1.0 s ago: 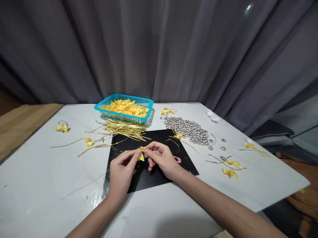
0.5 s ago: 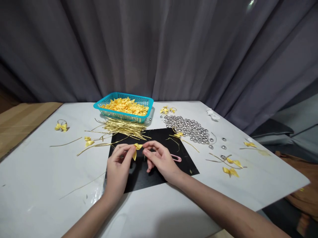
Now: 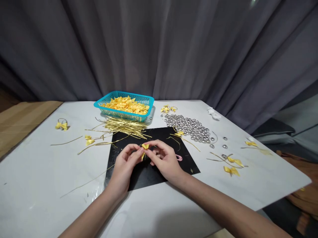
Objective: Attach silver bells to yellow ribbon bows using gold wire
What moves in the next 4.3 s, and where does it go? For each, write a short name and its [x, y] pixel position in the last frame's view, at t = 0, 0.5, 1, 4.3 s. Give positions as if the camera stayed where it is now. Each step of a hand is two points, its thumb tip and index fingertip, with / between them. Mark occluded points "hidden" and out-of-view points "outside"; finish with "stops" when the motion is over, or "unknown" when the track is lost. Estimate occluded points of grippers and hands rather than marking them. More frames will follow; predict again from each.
left hand: [144, 148]/[141, 149] [146, 148]/[145, 147] [148, 150]/[144, 148] [127, 135]/[126, 130]
right hand: [144, 151]/[144, 147] [150, 145]/[145, 144] [144, 149]/[146, 150] [143, 146]/[143, 146]

